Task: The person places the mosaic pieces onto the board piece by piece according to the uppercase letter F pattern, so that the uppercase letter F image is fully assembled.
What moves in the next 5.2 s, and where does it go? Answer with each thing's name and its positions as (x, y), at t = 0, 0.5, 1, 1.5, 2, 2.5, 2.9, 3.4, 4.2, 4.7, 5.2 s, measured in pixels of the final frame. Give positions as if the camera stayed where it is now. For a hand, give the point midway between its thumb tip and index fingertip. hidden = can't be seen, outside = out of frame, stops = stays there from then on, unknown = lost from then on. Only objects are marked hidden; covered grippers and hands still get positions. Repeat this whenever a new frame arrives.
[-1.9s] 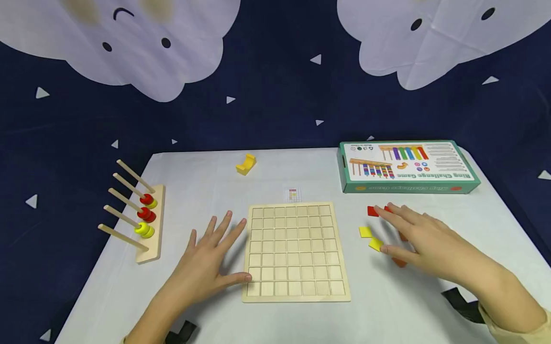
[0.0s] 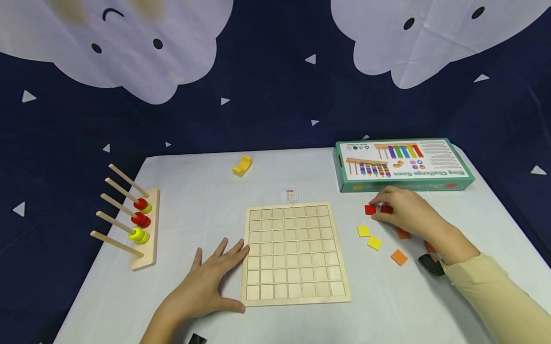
red square mosaic tile: (370, 209) (369, 209) (359, 205) (328, 207) (301, 215) (283, 220) (278, 223) stops
right hand: (374, 212) (373, 211) (363, 207) (332, 210) (304, 218) (285, 223) (280, 225) (280, 226) (280, 227) (279, 228) (293, 218)

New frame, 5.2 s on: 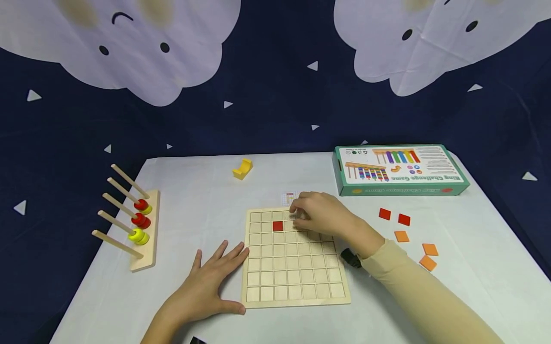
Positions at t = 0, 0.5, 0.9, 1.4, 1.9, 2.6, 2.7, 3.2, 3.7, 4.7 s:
red square mosaic tile: (385, 214) (385, 214) (385, 214) (385, 214) (385, 213) (384, 212) (384, 211) (371, 210) (348, 207) (308, 216)
right hand: (294, 220) (328, 208) (356, 206) (378, 209) (383, 215) (385, 216) (384, 215) (370, 212) (347, 211) (307, 219)

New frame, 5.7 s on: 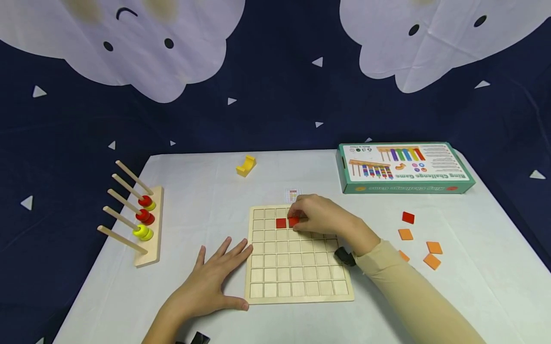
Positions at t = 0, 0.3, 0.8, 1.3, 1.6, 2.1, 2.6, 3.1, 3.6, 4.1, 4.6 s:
right hand: (292, 225) (292, 226) (292, 225) (292, 226) (292, 225) (304, 221) (338, 216) (379, 215) (403, 219) (407, 221) (409, 221)

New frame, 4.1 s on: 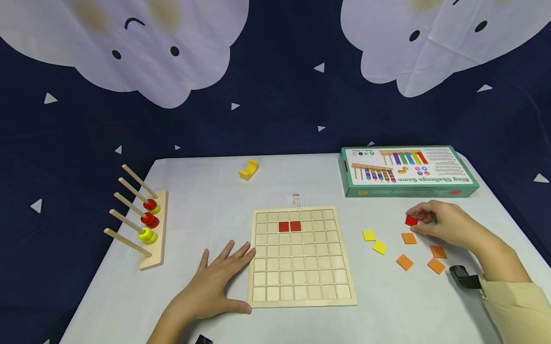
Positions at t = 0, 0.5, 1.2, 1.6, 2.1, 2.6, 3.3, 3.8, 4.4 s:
red square mosaic tile: (412, 220) (411, 220) (403, 218) (390, 215) (369, 209) (343, 211) (316, 220) (308, 224) (307, 225)
right hand: (411, 225) (412, 225) (402, 221) (390, 218) (371, 212) (346, 213) (315, 223) (309, 226) (308, 228)

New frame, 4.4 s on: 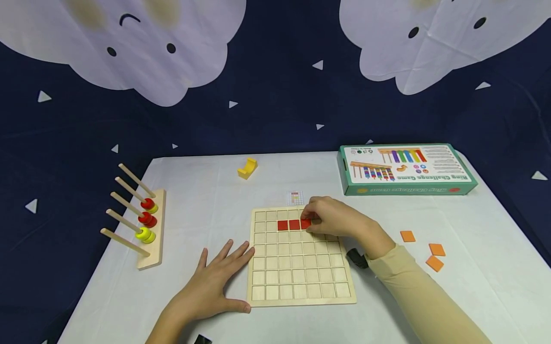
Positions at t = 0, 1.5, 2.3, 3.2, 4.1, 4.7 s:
orange square mosaic tile: (407, 236) (407, 236) (407, 236) (408, 236) (387, 230) (353, 224)
right hand: (307, 226) (349, 222) (400, 235) (407, 241) (383, 233) (352, 228)

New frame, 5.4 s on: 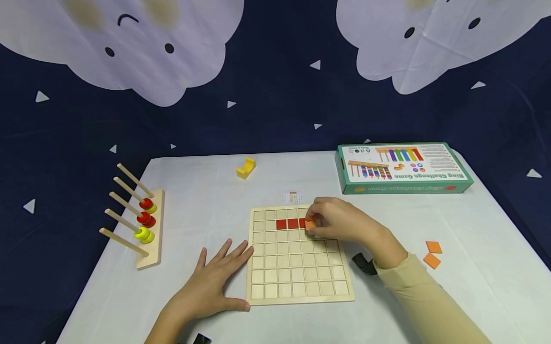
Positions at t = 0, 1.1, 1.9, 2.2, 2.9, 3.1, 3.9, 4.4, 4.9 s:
orange square mosaic tile: (310, 226) (281, 235) stops
right hand: (309, 228) (281, 238) (281, 238) (281, 238) (287, 233) (297, 228) (367, 228) (402, 246) (404, 259)

